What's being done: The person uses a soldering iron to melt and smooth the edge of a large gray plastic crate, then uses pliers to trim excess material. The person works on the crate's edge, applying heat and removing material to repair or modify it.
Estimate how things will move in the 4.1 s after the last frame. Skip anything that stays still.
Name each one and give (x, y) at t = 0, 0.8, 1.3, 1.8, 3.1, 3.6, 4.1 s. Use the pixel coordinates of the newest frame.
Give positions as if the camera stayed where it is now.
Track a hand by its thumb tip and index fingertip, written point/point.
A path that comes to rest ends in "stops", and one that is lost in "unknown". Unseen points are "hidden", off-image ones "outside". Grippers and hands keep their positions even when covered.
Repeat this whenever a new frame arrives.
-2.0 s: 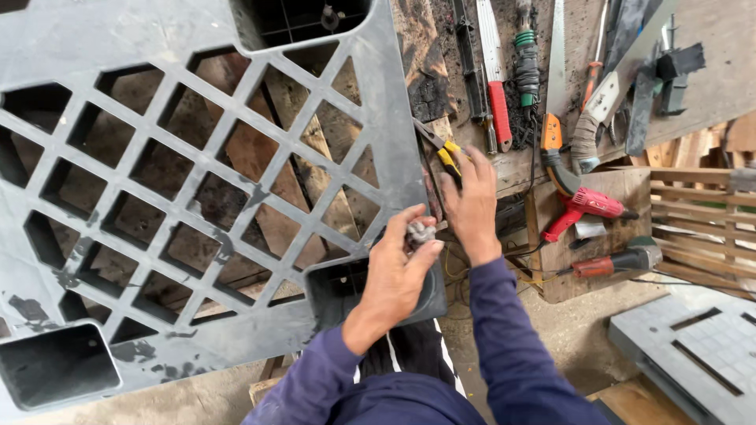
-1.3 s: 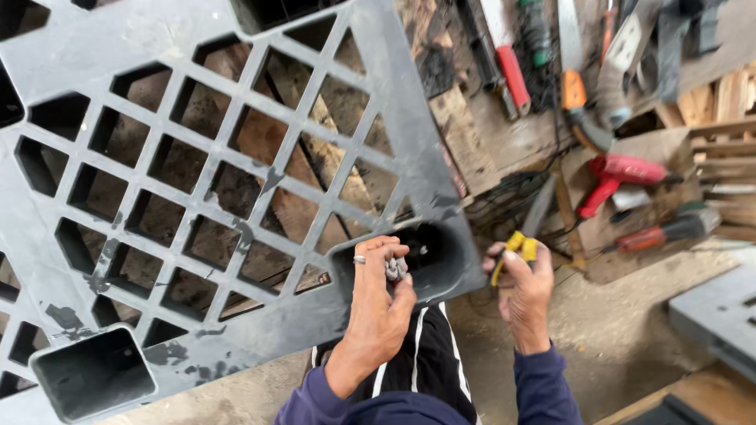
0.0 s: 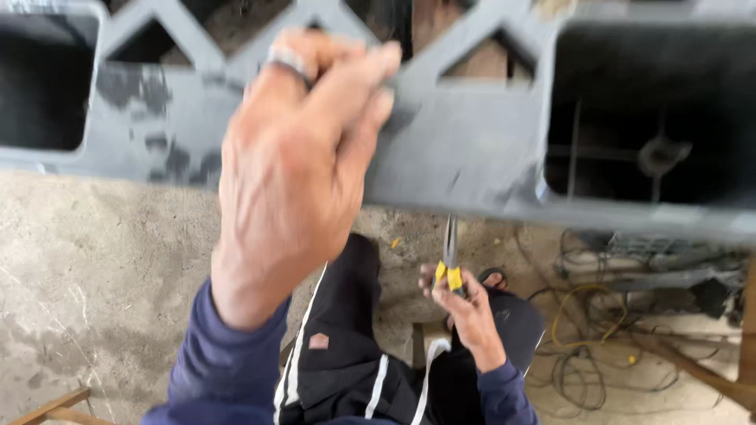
yellow-handled needle-nose pliers: (449, 270) (360, 265) (450, 293) (462, 303) (465, 283) stops
left hand: (377, 100)/(379, 60) (320, 262)/(330, 237) (416, 305)/(427, 273) (432, 309)/(450, 303) (421, 318)/(398, 298) (445, 313)/(447, 294) (454, 303)/(454, 290)
right hand: (438, 287)/(437, 282) (352, 278)/(358, 257) (425, 300)/(437, 291) (441, 303)/(454, 286) (444, 281)/(458, 272) (450, 277)/(465, 272) (458, 267)/(478, 264)

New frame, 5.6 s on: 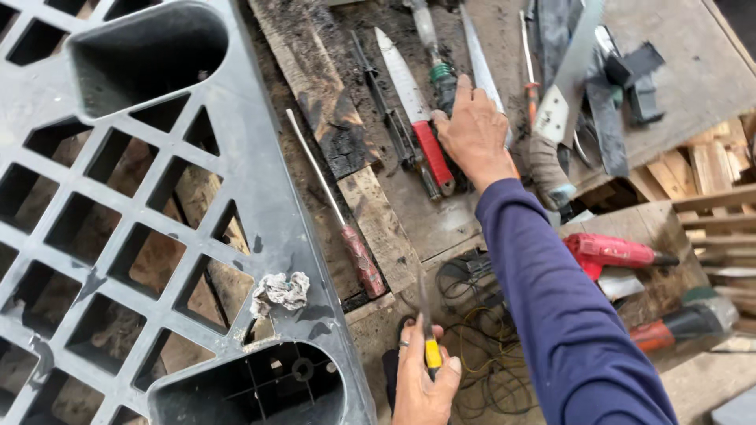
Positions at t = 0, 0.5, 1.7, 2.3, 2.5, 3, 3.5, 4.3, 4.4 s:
yellow-handled needle-nose pliers: (431, 345) (363, 241) hidden hidden hidden hidden hidden hidden hidden
crumpled gray rag: (280, 293) (280, 293) outside outside outside outside outside hidden hidden
green-handled soldering iron: (437, 61) (460, 196) outside outside outside outside outside outside outside
left hand: (454, 355)/(427, 309) (399, 247)/(360, 223) outside outside outside outside outside outside outside
right hand: (435, 114)/(466, 78) (465, 260)/(472, 246) outside outside outside outside outside outside outside

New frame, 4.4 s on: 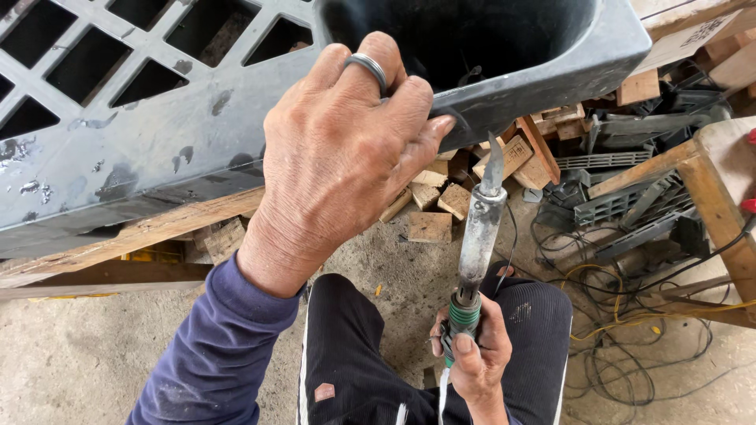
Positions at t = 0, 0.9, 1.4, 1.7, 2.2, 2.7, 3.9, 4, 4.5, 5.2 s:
crumpled gray rag: hidden (390, 105) (384, 187) (382, 161) (397, 213) (397, 219) hidden hidden (360, 219) (388, 181)
green-handled soldering iron: (474, 267) (472, 262) (477, 266) (485, 267) (488, 265) (461, 245) (463, 230) (464, 228) (480, 227) (478, 220)
left hand: (446, 127)/(409, 113) (442, 114)/(395, 84) (411, 169)/(407, 148) (411, 128)/(412, 130) (375, 139)/(391, 153) (367, 151)/(392, 182) (326, 158)/(296, 106) (344, 172)/(316, 102) (390, 189)/(369, 183) (409, 149)/(383, 151)
right hand: (460, 334)/(462, 294) (463, 325)/(462, 288) (465, 325)/(463, 286) (469, 326)/(467, 289) (473, 329)/(478, 289) (465, 299)/(479, 265) (472, 282)/(494, 249) (473, 281)/(494, 249) (485, 276)/(500, 245) (486, 270)/(498, 238)

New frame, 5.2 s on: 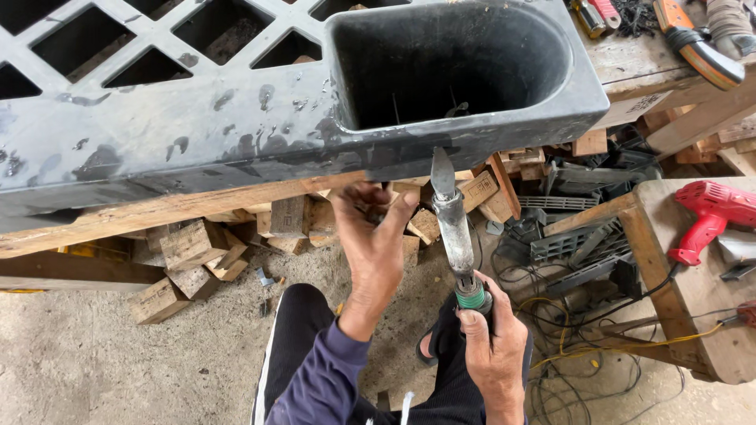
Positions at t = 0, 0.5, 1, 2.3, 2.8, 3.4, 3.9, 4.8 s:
crumpled gray rag: (376, 213) (374, 213) (374, 221) (358, 223) stops
left hand: (403, 185)/(376, 184) (401, 183)/(393, 206) (351, 170)/(367, 180) (327, 190)/(351, 193) (323, 189)/(345, 191) (325, 189)/(350, 195) (324, 192)/(345, 194) (329, 190)/(353, 190)
right hand: (467, 305)/(478, 274) (467, 312)/(476, 286) (466, 304)/(484, 278) (460, 294)/(475, 264) (452, 303)/(467, 280) (460, 300)/(479, 273) (475, 288)/(500, 261) (467, 299)/(475, 271)

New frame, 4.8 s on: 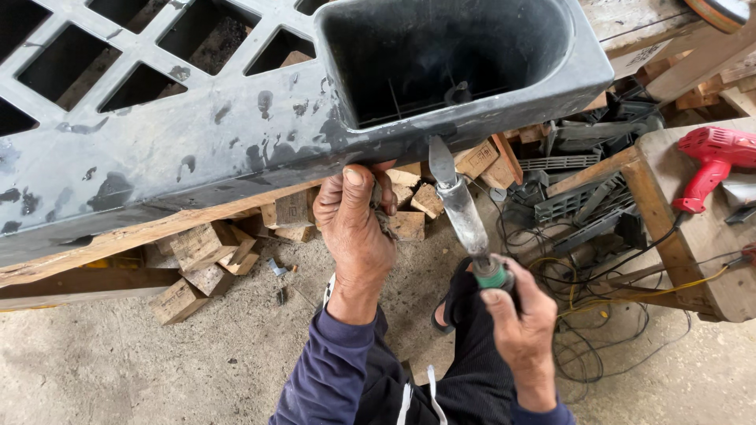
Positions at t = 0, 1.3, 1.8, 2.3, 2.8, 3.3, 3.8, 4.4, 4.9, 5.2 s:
crumpled gray rag: (380, 209) (433, 222) (432, 218) (420, 203) (419, 200) (417, 197) (419, 197) (418, 206) stops
green-handled soldering iron: (474, 238) (485, 295) (479, 290) (463, 281) (458, 279) (450, 276) (451, 275) (458, 294) stops
left hand: (352, 179)/(375, 179) (375, 174)/(422, 169) (372, 177)/(439, 161) (380, 183)/(441, 175) (374, 187)/(438, 180) (375, 183)/(438, 175) (378, 183)/(440, 174) (374, 190)/(444, 189) (377, 194)/(434, 219) (377, 195)/(445, 194)
right hand: (489, 288)/(495, 260) (491, 344)/(457, 321) (488, 341)/(464, 320) (477, 335)/(456, 317) (471, 334)/(451, 318) (463, 334)/(444, 317) (461, 333)/(442, 317) (468, 349)/(453, 327) stops

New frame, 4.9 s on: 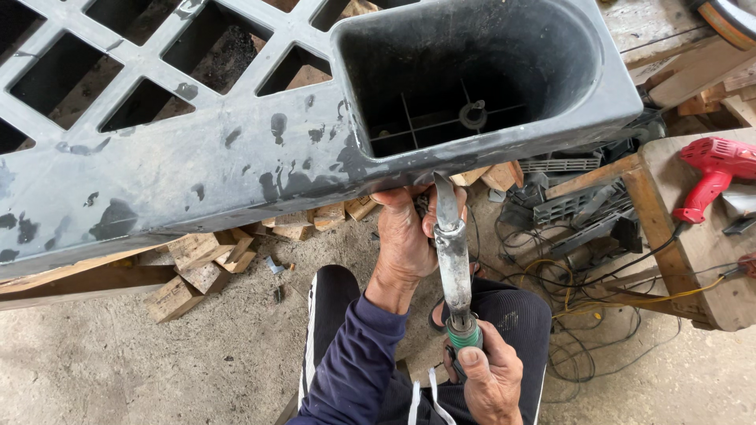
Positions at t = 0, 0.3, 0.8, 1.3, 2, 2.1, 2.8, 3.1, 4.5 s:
crumpled gray rag: (423, 207) (422, 206) (421, 207) (422, 205) (422, 206) (422, 212) (425, 225) (425, 227) (420, 216)
green-handled soldering iron: (457, 293) (456, 288) (459, 282) (457, 276) (459, 280) (462, 284) (507, 259) (514, 249) (473, 269)
left hand: (376, 193)/(435, 218) (376, 192)/(448, 192) (382, 186)/(450, 184) (386, 188)/(437, 189) (381, 186)/(447, 175) (383, 189)/(449, 176) (376, 189)/(442, 182) (375, 191)/(439, 188) (381, 188)/(440, 188)
right hand: (468, 349)/(454, 321) (468, 347)/(455, 323) (468, 341)/(455, 319) (466, 336)/(453, 317) (470, 340)/(455, 322) (474, 344)/(455, 326) (530, 309)/(542, 281) (536, 293)/(557, 261) (488, 321)/(498, 297)

